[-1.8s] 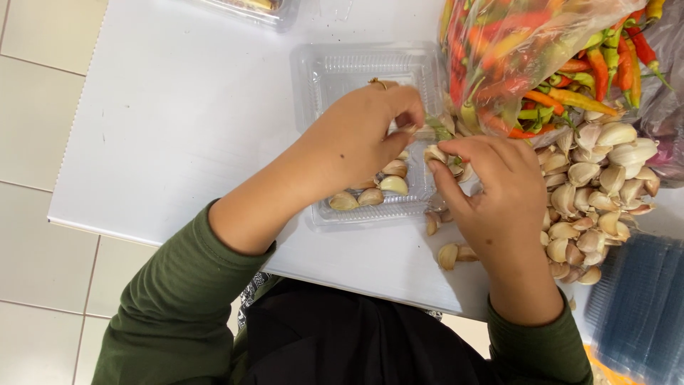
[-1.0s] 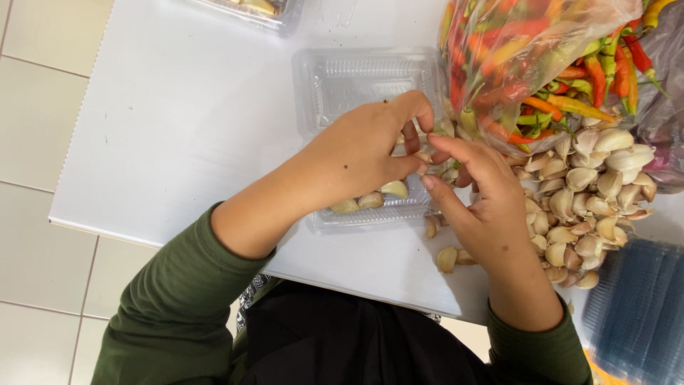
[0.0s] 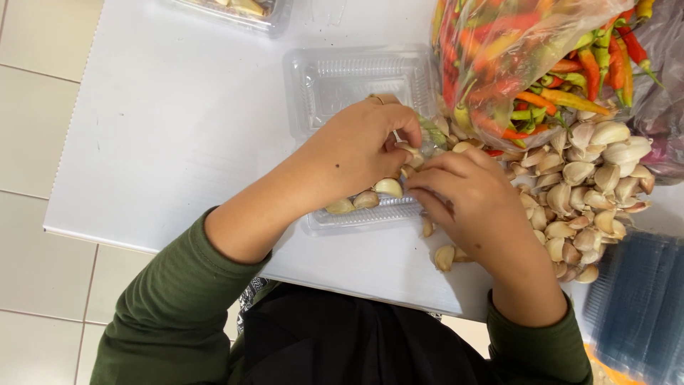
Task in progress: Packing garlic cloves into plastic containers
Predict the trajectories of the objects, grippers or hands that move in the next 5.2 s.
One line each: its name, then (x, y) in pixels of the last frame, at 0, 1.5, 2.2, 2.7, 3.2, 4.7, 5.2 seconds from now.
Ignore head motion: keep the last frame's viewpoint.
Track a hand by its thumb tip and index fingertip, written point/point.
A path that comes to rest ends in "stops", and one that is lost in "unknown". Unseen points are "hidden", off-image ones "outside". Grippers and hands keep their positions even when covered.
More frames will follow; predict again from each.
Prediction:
pale garlic clove: (411, 155) (421, 160) (415, 171) (411, 178) stops
slim garlic clove: (408, 174) (401, 201) stops
thin cream garlic clove: hidden hidden hidden (419, 186) (483, 159) hidden hidden
left hand: (398, 152)/(412, 153) (401, 176)/(389, 188) (396, 199)/(400, 194) (384, 182)/(391, 177) (392, 199)/(398, 176) (304, 165)/(290, 129) (304, 150)/(279, 97)
right hand: (415, 189)/(407, 185) (467, 162)/(465, 157) (455, 178)/(454, 173) (424, 194)/(424, 179) (494, 173)/(495, 159) (439, 177)/(446, 141) (440, 169)/(449, 133)

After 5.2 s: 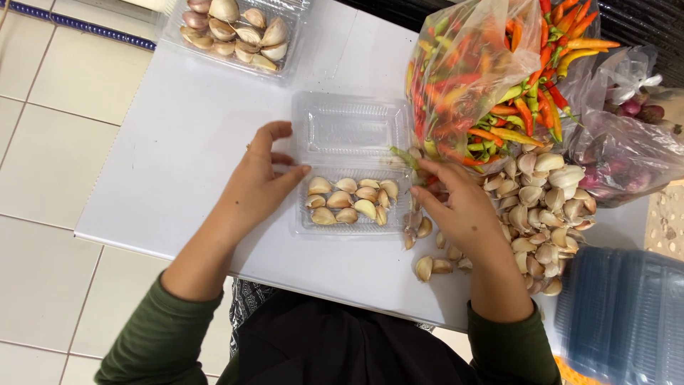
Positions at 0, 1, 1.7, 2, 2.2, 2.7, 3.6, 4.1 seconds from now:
clear plastic clamshell container: (354, 165) (354, 165) (352, 178) (354, 176) (355, 175) (350, 168) (349, 158) (341, 136)
left hand: (306, 168)/(287, 128) (307, 158)/(304, 125) (299, 144)/(288, 113) (295, 147)/(298, 124) (308, 166)/(306, 145) (314, 178)/(319, 177) (301, 163)/(305, 171) (282, 131)/(291, 144)
right hand: (415, 188)/(422, 160) (408, 187)/(420, 149) (342, 107)/(334, 64) (345, 100)/(331, 105) (348, 95)/(336, 101) (358, 88)/(348, 75) (417, 168)/(422, 167) (417, 166)/(410, 136)

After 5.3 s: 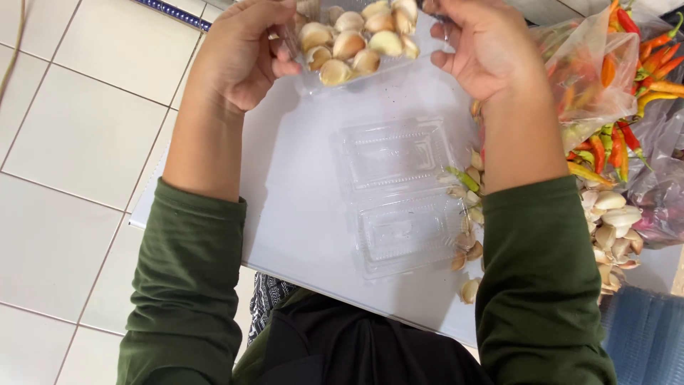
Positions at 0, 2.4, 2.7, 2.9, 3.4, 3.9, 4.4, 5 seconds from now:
left hand: (292, 8)/(292, 21) (261, 14)/outside unknown

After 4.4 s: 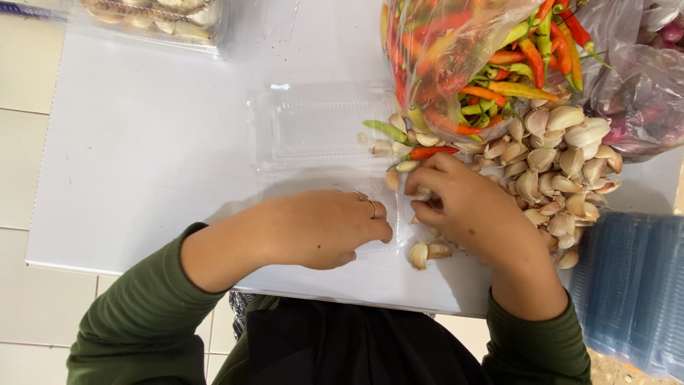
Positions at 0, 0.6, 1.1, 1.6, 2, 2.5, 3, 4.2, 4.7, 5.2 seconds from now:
whitish garlic clove: hidden (332, 203) (277, 222) stops
small pale garlic clove: hidden hidden (317, 221) (300, 206) (296, 208) (305, 206) hidden hidden hidden hidden
tan garlic clove: hidden hidden hidden hidden hidden hidden hidden (398, 184) (360, 207) (336, 201)
left hand: (348, 256)/(375, 246) (313, 175)/(308, 160) (284, 187)/(282, 183) (281, 184)/(283, 188) (290, 185)/(288, 186) (293, 197)/(293, 181) (301, 206)/(299, 177) (311, 189)/(319, 170) (313, 188)/(320, 169) (307, 200)/(317, 169)
right hand: (417, 207)/(411, 194) (350, 215)/(341, 218) (320, 222)/(322, 207) (313, 216)/(306, 208) (298, 236)/(304, 212) (319, 214)/(316, 205) (305, 232)/(310, 207) (402, 197)/(404, 176) (372, 218)/(354, 197) (350, 216)/(334, 193)

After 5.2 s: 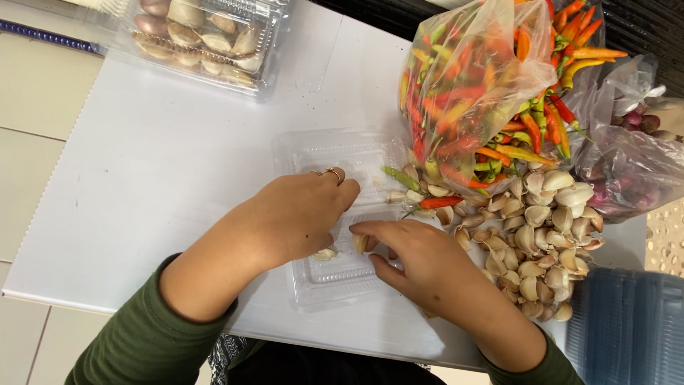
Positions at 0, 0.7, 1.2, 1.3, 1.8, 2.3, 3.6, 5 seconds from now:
tan garlic clove: (360, 243) (319, 271) (329, 272) stops
cream and brown garlic clove: hidden hidden hidden hidden (474, 219) (355, 236) stops
tan garlic clove: hidden hidden hidden hidden hidden hidden (435, 260) (361, 254)
left hand: (325, 241)/(337, 211) (327, 248)/(339, 205) (373, 232)/(389, 214) (365, 228)/(377, 206) (337, 249)/(359, 197) (324, 236)/(339, 188) (400, 260)/(423, 250) (335, 227)/(346, 204)
right hand: (369, 259)/(354, 235) (327, 279)/(334, 270) (461, 215)/(465, 211) (446, 218)/(460, 215) (467, 230)/(475, 208) (374, 236)/(369, 226) (449, 285)/(450, 247) (377, 266)/(363, 269)

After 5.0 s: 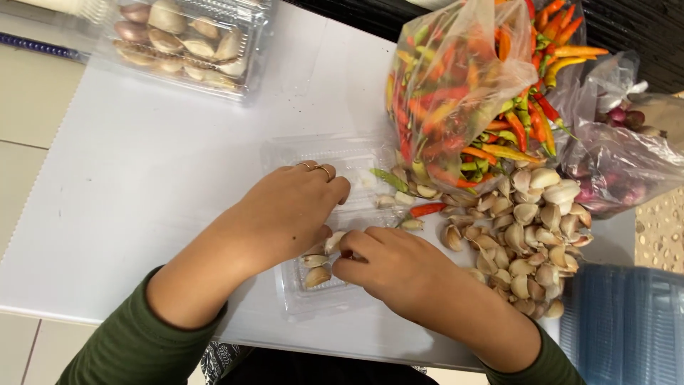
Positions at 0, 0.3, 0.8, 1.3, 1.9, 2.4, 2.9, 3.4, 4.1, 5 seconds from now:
small cream garlic clove: hidden hidden hidden (371, 257) (347, 269) (339, 272) (345, 269) (345, 269) (345, 269) hidden
pale garlic clove: hidden hidden hidden hidden hidden hidden (419, 302) (447, 280) (372, 237) hidden
left hand: (322, 230)/(333, 207) (324, 230)/(329, 205) (343, 249)/(348, 202) (346, 259)/(354, 212) (344, 248)/(347, 211) (335, 251)/(345, 213) (344, 274)/(360, 215) (383, 305)/(386, 284) (345, 245)/(353, 224) (398, 247)/(399, 249)
right hand: (365, 269)/(351, 271) (367, 257)/(356, 261) (347, 288)/(345, 260) (364, 267)/(365, 252) (352, 280)/(361, 272) (347, 276)/(352, 273) (436, 293)/(441, 278) (442, 290)/(436, 271) (386, 244)/(377, 243) (483, 229)/(478, 210)

